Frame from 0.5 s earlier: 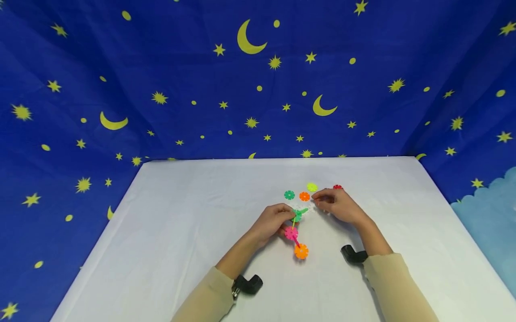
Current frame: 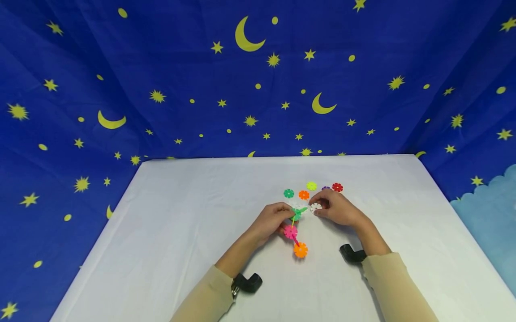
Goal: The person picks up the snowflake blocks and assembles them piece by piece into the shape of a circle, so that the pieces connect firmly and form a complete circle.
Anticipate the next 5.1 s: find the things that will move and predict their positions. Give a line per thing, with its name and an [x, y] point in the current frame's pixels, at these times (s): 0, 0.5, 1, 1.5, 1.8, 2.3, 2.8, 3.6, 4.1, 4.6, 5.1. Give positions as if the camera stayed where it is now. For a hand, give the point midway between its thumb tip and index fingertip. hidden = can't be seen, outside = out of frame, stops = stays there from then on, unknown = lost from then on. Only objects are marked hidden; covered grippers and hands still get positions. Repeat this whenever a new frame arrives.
multicolored snowflake block chain: [291, 232] [289, 230] [287, 228] [286, 229] [286, 229] [284, 230] [283, 232] [282, 231] [282, 231] [275, 235] [276, 236]
white snowflake block: [315, 207] [313, 211] [311, 206] [311, 207] [309, 208] [307, 209] [308, 212] [304, 213] [303, 211] [296, 213] [296, 210]
right hand: [311, 209] [312, 210] [310, 203] [310, 203] [308, 205] [306, 207] [305, 209] [302, 209] [299, 206] stops

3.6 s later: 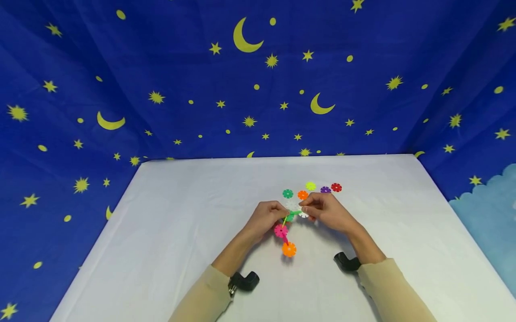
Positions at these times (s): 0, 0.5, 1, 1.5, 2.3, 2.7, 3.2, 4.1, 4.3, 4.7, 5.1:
white snowflake block: [303, 213] [301, 211] [295, 213] [295, 211] [293, 210] stops
left hand: [288, 214] [288, 211] [292, 213] [291, 212] [290, 206] stops

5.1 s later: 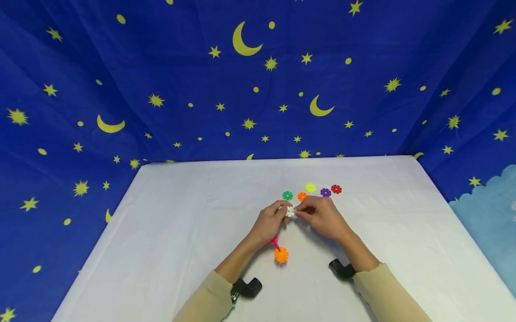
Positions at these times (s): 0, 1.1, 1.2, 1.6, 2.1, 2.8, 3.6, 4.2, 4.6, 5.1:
white snowflake block: [290, 211] [289, 212] [290, 212] [289, 212] [289, 213] [289, 215] [289, 214] [288, 213] [287, 212] [278, 204]
white snowflake block: [295, 209] [294, 208] [294, 209] [294, 210] [295, 211] [295, 213] [295, 213] [294, 212] [293, 210] [286, 204]
red snowflake block: [336, 189] [336, 189] [336, 189] [336, 189] [336, 189] [336, 189] [336, 190] [330, 190] [316, 197] [302, 205]
left hand: [288, 206] [287, 207] [286, 207] [285, 208] [285, 210] [285, 211] [286, 211] [285, 209] [284, 207] [277, 200]
right hand: [294, 213] [295, 210] [296, 209] [310, 197] [324, 188] [336, 186] [338, 188] [330, 185] [316, 193] [302, 201]

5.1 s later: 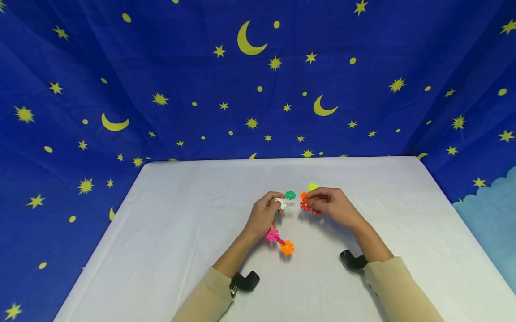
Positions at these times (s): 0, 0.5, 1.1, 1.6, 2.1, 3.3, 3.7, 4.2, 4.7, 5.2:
multicolored snowflake block chain: [272, 235] [265, 232] [263, 232] [262, 233] [265, 236] [271, 239] [268, 236] stops
red snowflake block: [306, 205] [296, 201] [294, 199] [293, 201] [294, 203] [294, 205] [292, 198] stops
right hand: [305, 201] [295, 196] [292, 194] [290, 196] [290, 198] [289, 198] [295, 198] [294, 202] [294, 206] [298, 204]

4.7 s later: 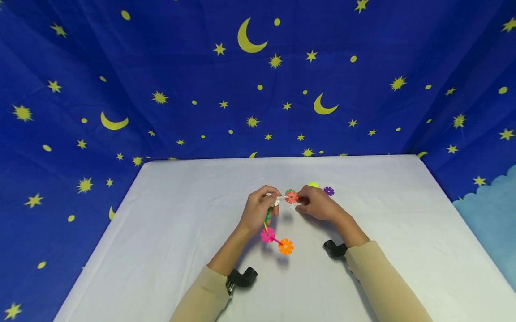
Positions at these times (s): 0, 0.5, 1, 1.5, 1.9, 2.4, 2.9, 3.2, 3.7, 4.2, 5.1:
multicolored snowflake block chain: [268, 235] [268, 236] [269, 235] [271, 234] [272, 234] [273, 234] [272, 235] [272, 236] [281, 239] [281, 245] [279, 243]
white snowflake block: [298, 205] [300, 206] [306, 196] [304, 196] [303, 194] [300, 196] [298, 198] [296, 198] [298, 195] [295, 200] [292, 198]
right hand: [294, 205] [299, 203] [303, 199] [302, 200] [301, 198] [299, 201] [297, 204] [295, 204] [297, 199] [295, 203] [307, 192]

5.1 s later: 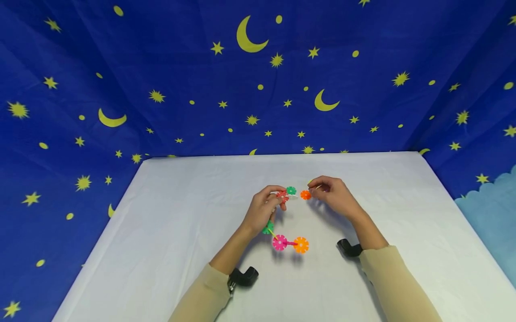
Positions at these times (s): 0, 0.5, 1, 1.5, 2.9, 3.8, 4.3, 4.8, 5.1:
green snowflake block: [291, 191] [291, 191] [291, 191] [292, 191] [303, 198] [301, 202] stops
right hand: [307, 190] [299, 186] [289, 187] [292, 188] [301, 194] [299, 198] stops

